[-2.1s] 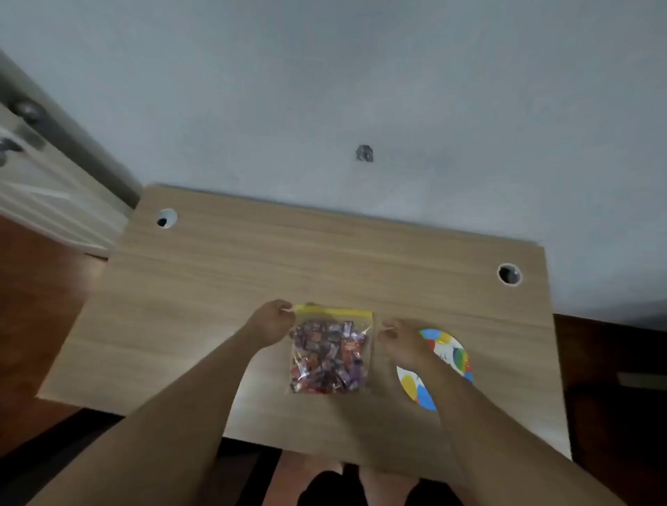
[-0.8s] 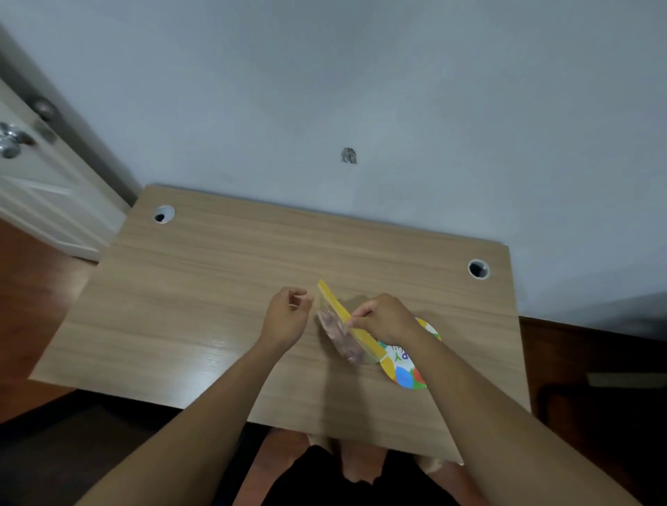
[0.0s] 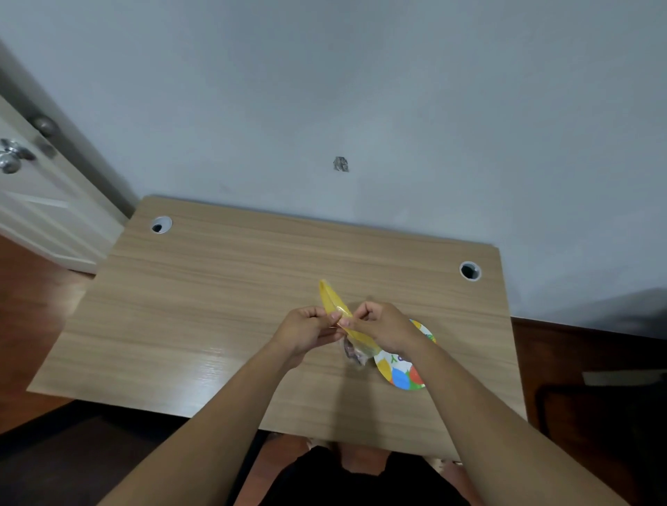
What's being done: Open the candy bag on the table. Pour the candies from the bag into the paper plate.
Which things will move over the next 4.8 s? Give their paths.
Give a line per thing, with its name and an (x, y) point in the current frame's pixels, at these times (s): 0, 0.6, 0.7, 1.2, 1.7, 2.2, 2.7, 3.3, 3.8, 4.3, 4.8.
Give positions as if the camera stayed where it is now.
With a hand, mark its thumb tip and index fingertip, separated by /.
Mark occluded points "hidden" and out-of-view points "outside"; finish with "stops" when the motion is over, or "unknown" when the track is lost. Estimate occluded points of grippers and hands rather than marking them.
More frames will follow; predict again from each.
clear zip bag with yellow seal: (348, 326) (345, 320) (346, 319) (351, 325) (384, 340) (412, 340) (421, 381) (416, 398) (415, 400) (418, 397) (419, 396)
pile of wrapped candies: (353, 351) (345, 327) (340, 318) (351, 325) (381, 339) (409, 367) (416, 401) (412, 415) (412, 413) (412, 403) (406, 346)
left hand: (339, 317)/(334, 322) (327, 316)/(332, 322) (324, 319)/(327, 324) (331, 332)/(318, 345) (368, 344)/(376, 305) (388, 328)/(404, 320) (411, 355)/(407, 371) (407, 381)/(408, 395) (400, 388)/(405, 394) (405, 384)/(402, 396) (419, 389)/(410, 389)
right hand: (341, 322)/(356, 326) (358, 308)/(368, 317) (364, 306)/(371, 311) (375, 303)/(385, 305) (392, 303)/(407, 304) (476, 308)/(429, 322) (434, 362)/(426, 367) (429, 376)/(427, 391) (427, 381)/(435, 395) (429, 378)/(448, 394) (430, 377)/(431, 391)

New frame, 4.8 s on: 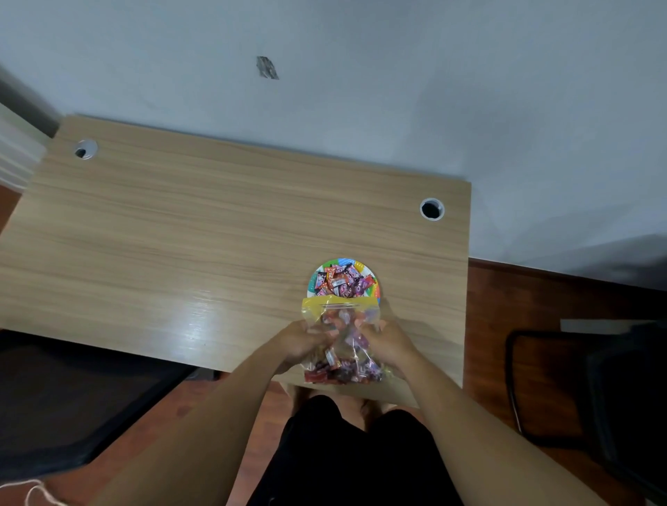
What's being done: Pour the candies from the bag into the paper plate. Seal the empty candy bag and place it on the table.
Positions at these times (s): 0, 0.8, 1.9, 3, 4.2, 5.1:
clear zip bag with yellow seal: (342, 340) (346, 336) (335, 308) (251, 237) (233, 214) (224, 220)
left hand: (338, 333)/(335, 332) (340, 333)/(336, 339) (296, 289)/(309, 297) (203, 222)/(206, 223) (163, 183)/(160, 187) (129, 184)/(128, 187)
right hand: (356, 321)/(357, 336) (362, 316)/(363, 335) (354, 297)/(353, 317) (214, 240)/(235, 213) (174, 200)/(192, 202) (220, 233)/(239, 237)

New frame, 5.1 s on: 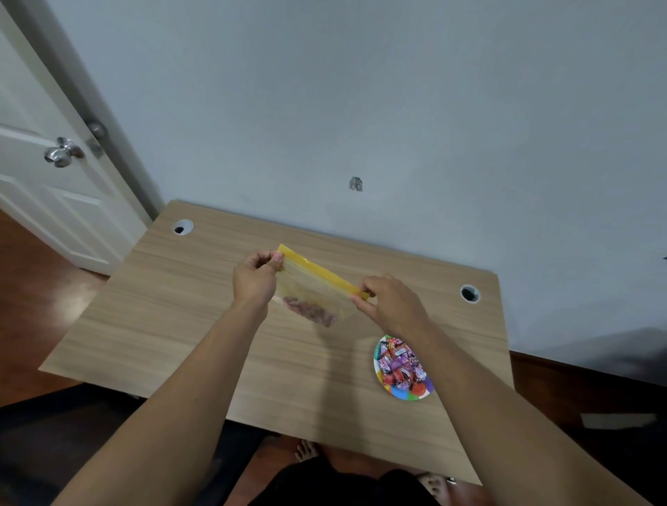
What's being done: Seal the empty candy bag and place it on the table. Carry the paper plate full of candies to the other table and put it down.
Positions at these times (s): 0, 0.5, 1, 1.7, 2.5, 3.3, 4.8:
clear zip bag with yellow seal: (317, 290) (328, 322) (323, 323) (321, 307) stops
colorful birthday paper plate: (404, 367) (404, 367) (404, 367) (404, 367) (409, 368) (427, 338) outside
pile of wrapped candies: (403, 365) (403, 365) (403, 365) (403, 365) (411, 366) (428, 336) outside
left hand: (280, 256)/(281, 258) (290, 290)/(288, 292) (284, 302)/(288, 298) (361, 344)/(362, 345) (396, 363)/(391, 360) (398, 326)/(401, 323) outside
right hand: (352, 296)/(362, 300) (358, 319)/(373, 316) (380, 322)/(375, 313) (444, 353)/(442, 351) (439, 376)/(438, 377) (463, 356)/(463, 359) outside

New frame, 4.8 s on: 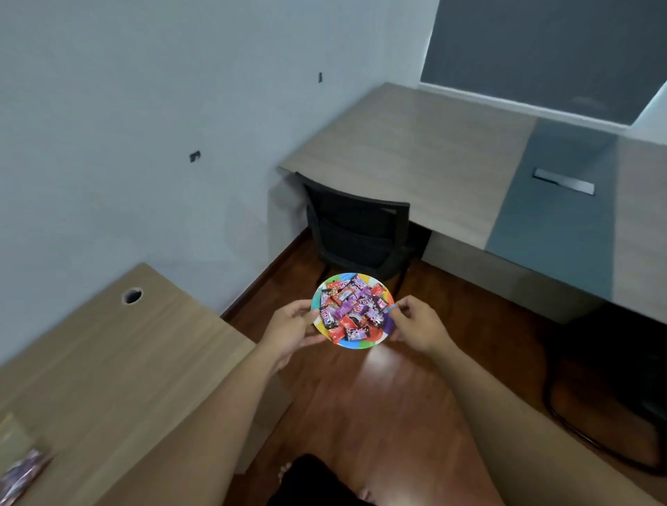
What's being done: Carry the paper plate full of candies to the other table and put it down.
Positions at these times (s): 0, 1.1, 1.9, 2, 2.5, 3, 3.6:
colorful birthday paper plate: (353, 310) (562, 241) (602, 196) (597, 190) (582, 167) (574, 171) (563, 184)
pile of wrapped candies: (353, 309) (553, 247) (590, 204) (586, 197) (575, 176) (567, 180) (556, 193)
left hand: (319, 309)/(324, 306) (538, 222)/(533, 224) (585, 180)/(577, 183) (581, 174)/(574, 177) (564, 154)/(563, 153) (555, 160)/(557, 158) (545, 169)/(544, 173)
right hand: (389, 307)/(391, 314) (605, 246)/(604, 257) (643, 194)/(641, 204) (637, 188)/(636, 197) (614, 169)/(614, 174) (602, 170)/(599, 173) (592, 182)/(588, 187)

